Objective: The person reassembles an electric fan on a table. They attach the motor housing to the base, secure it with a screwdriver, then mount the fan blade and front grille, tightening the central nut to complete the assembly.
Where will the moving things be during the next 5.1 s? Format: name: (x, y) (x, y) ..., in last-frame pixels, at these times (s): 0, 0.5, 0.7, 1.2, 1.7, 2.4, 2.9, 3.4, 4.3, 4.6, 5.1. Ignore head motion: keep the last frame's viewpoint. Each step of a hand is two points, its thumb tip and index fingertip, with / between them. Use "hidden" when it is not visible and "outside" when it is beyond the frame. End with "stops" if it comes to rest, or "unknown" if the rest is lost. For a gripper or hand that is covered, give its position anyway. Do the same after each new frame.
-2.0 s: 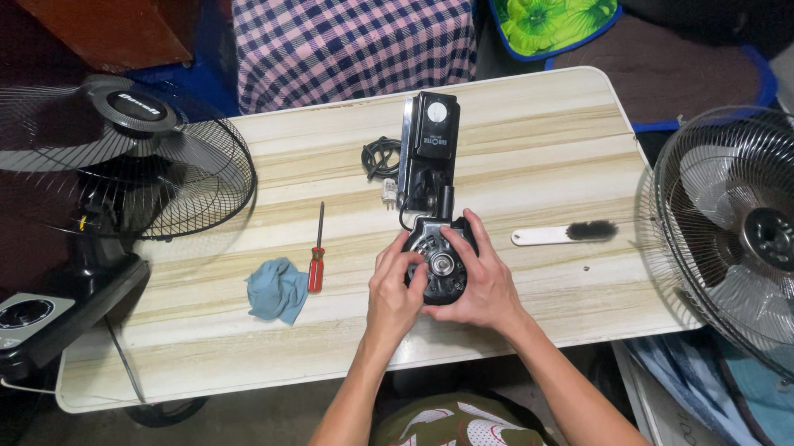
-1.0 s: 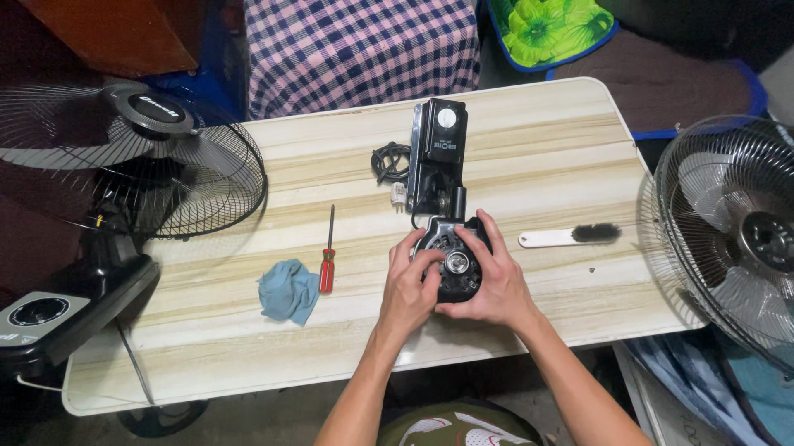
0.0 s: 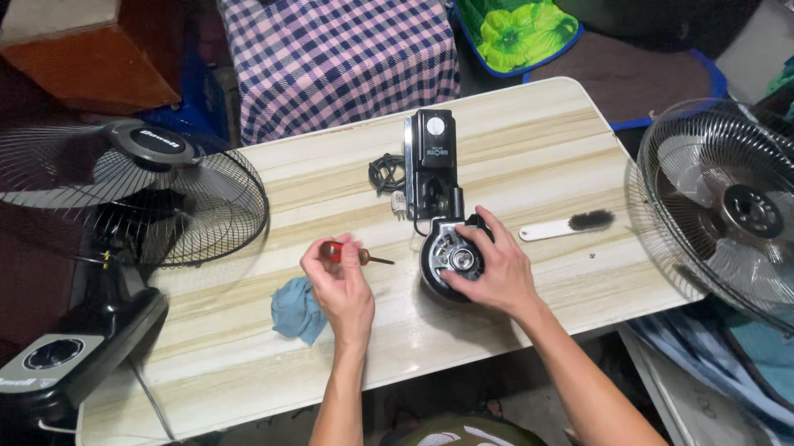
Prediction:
red-handled screwdriver: (354, 255) (426, 255) (442, 246) (490, 240) (491, 256) (489, 260) (495, 263) (494, 256) (478, 248) (471, 247) (423, 241)
left hand: (349, 246)/(333, 241) (427, 252)/(399, 237) (451, 249)/(427, 220) (480, 243)/(477, 221) (479, 246)/(476, 220) (493, 249)/(489, 231) (498, 249)/(493, 232) (490, 249)/(489, 228) (471, 244)/(463, 224) (494, 238)/(476, 244) (444, 225)/(438, 234)
right hand: (447, 272)/(461, 229) (451, 265)/(467, 226) (452, 263)/(467, 227) (453, 263)/(467, 226) (460, 265)/(466, 226) (460, 263)/(468, 228) (460, 261)/(470, 231) (460, 263)/(469, 226) (457, 264)/(467, 224) (455, 270)/(469, 228) (448, 263)/(464, 220)

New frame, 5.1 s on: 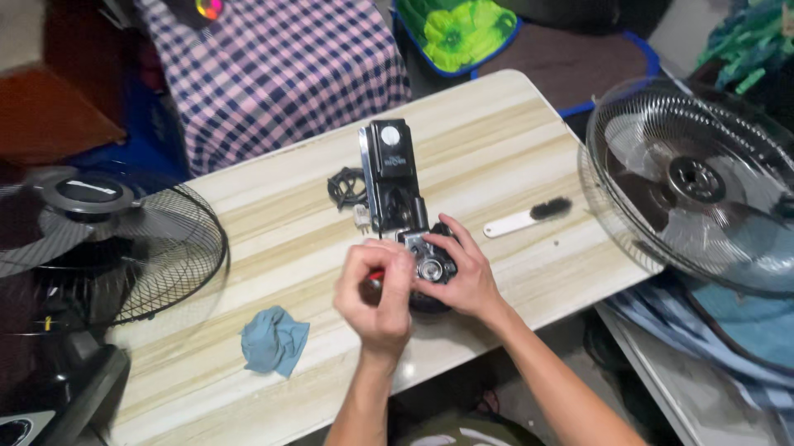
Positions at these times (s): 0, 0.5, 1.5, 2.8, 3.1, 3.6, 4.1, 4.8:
red-handled screwdriver: (376, 280) (381, 274) (382, 277) (406, 265) (418, 263) (440, 259) (460, 262) (443, 256)
small screw: (556, 242) (556, 242) (448, 252) (439, 261) (439, 262) hidden hidden hidden
left hand: (400, 255)/(395, 265) (397, 265)/(386, 259) (394, 265)/(380, 258) (420, 228)/(419, 243) (436, 232)/(429, 248) (472, 240)/(435, 238) (495, 250)/(458, 224) (460, 255)/(448, 233)
right hand: (418, 281)/(428, 236) (478, 260)/(487, 234) (462, 265)/(453, 253) (445, 273)/(447, 257) (446, 275)/(446, 258) (447, 275)/(452, 259) (452, 274)/(453, 262) (448, 274)/(446, 258)

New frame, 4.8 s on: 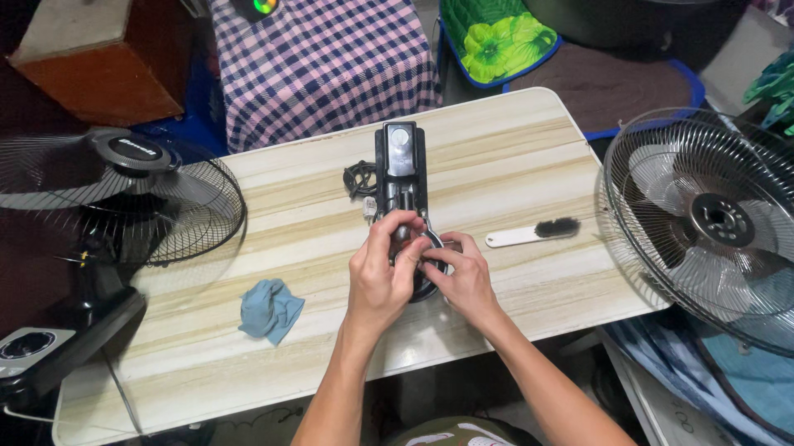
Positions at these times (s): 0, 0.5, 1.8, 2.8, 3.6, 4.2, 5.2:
left hand: (420, 238)/(410, 215) (421, 236)/(409, 212) (402, 232)/(397, 207) (412, 235)/(401, 218) (405, 231)/(398, 208) (413, 233)/(406, 214) (413, 239)/(409, 221)

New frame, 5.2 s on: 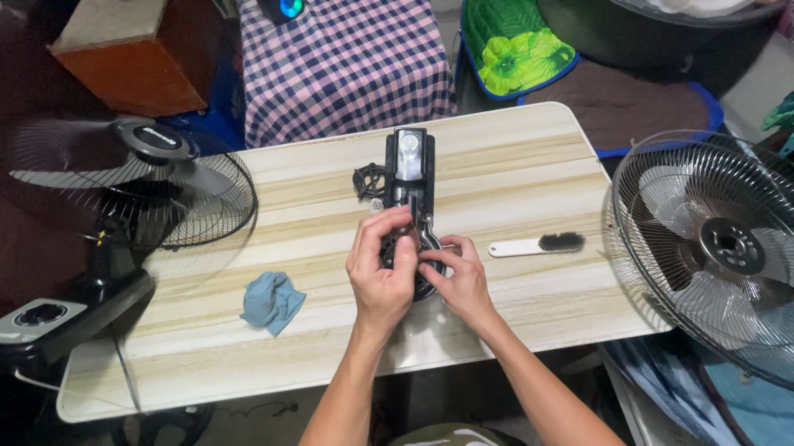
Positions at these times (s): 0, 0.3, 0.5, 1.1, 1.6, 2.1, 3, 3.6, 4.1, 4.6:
red-handled screwdriver: (404, 233) (416, 242) (419, 242) (434, 240) (445, 232) (443, 228) (415, 236) (322, 231) (305, 245) (334, 194)
black fan motor and base: (409, 208) (415, 208) (416, 208) (420, 206) (426, 206) (425, 209) (420, 209) (402, 214) (401, 214) (399, 206)
left hand: (408, 236)/(406, 218) (422, 240)/(408, 222) (413, 239)/(409, 220) (430, 228)/(417, 209) (428, 228)/(422, 205) (428, 229)/(412, 210) (400, 216)/(409, 223) (293, 227)/(309, 226) (350, 233)/(341, 239) (353, 203)/(368, 210)
right hand: (423, 268)/(427, 254) (425, 268)/(428, 253) (426, 267)/(429, 253) (428, 274)/(433, 252) (433, 272)/(437, 248) (433, 277)/(447, 228) (433, 279)/(443, 227) (419, 262)/(426, 228) (423, 267)/(415, 231) (418, 265)/(418, 227)

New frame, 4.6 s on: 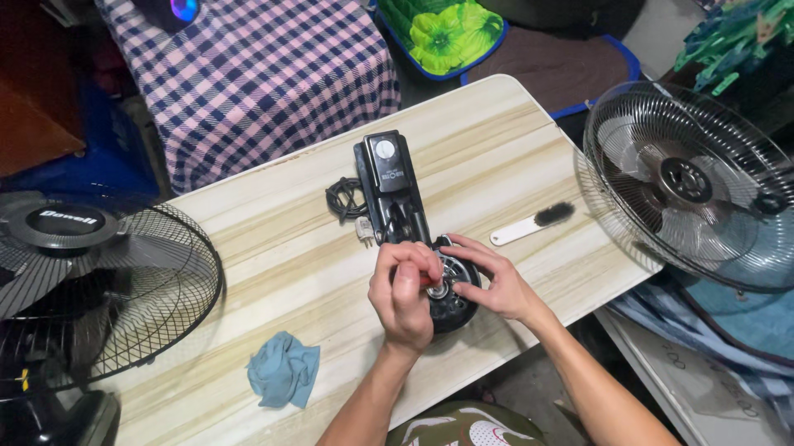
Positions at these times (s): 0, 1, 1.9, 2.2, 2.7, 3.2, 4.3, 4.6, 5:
red-handled screwdriver: (422, 275) (445, 279) (306, 348) (318, 339) stops
silver wire fan grille: (685, 181) (685, 181) (685, 181) (685, 181) (685, 181) (693, 175) (570, 123) (489, 85) (427, 104)
black plastic lock nut: (772, 204) (772, 204) (772, 204) (772, 204) (772, 204) (772, 204) (692, 154) (642, 228) (562, 267)
left hand: (407, 261)/(421, 263) (464, 265)/(468, 271) (356, 295)/(343, 283) (416, 230)/(412, 228) (610, 215)/(594, 219) (653, 203)/(631, 202) (514, 214)/(496, 199) (487, 216)/(461, 206) (394, 302)/(366, 283)
right hand: (456, 293)/(444, 252) (460, 294)/(449, 264) (454, 219)/(448, 205) (572, 225)/(573, 215) (670, 242)/(671, 237) (725, 246)/(734, 238) (714, 169)/(726, 152) (646, 247)/(661, 236) (556, 273)/(560, 263)

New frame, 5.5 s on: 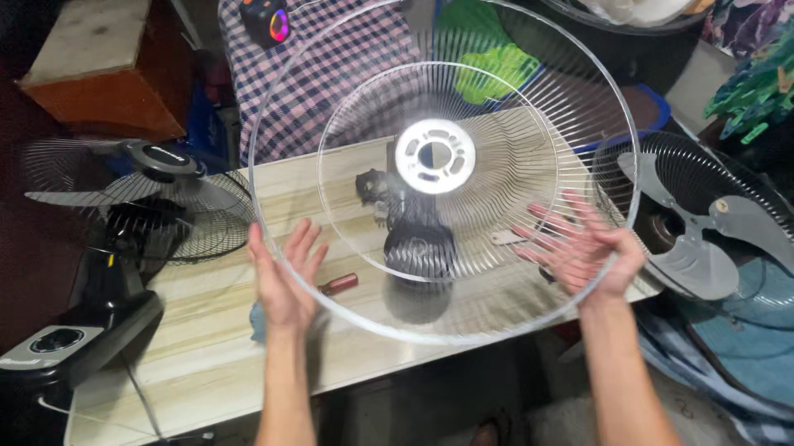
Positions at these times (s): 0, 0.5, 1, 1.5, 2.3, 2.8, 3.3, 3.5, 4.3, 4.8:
silver wire fan grille: (434, 156) (422, 152) (426, 214) (423, 243) (428, 245) (430, 241) (428, 244) (431, 243) (427, 243) (425, 245)
black plastic lock nut: (548, 271) (548, 271) (548, 271) (548, 271) (548, 271) (548, 271) (548, 271) (548, 271) (548, 271) (572, 246)
left hand: (264, 253)/(264, 227) (320, 301)/(310, 250) (280, 292)/(282, 249) (282, 304)/(289, 262) (292, 285)/(299, 245) (294, 282)/(298, 243) (297, 283)/(301, 248) (300, 283)/(302, 249) (443, 281)/(412, 243) (445, 287)/(415, 247)
right hand: (598, 227)/(560, 188) (635, 314)/(566, 253) (586, 295)/(579, 247) (588, 273)/(559, 252) (565, 301)/(552, 263) (561, 300)/(553, 261) (562, 298)/(553, 264) (563, 296)/(555, 260) (580, 265)/(556, 262) (591, 241)/(579, 243)

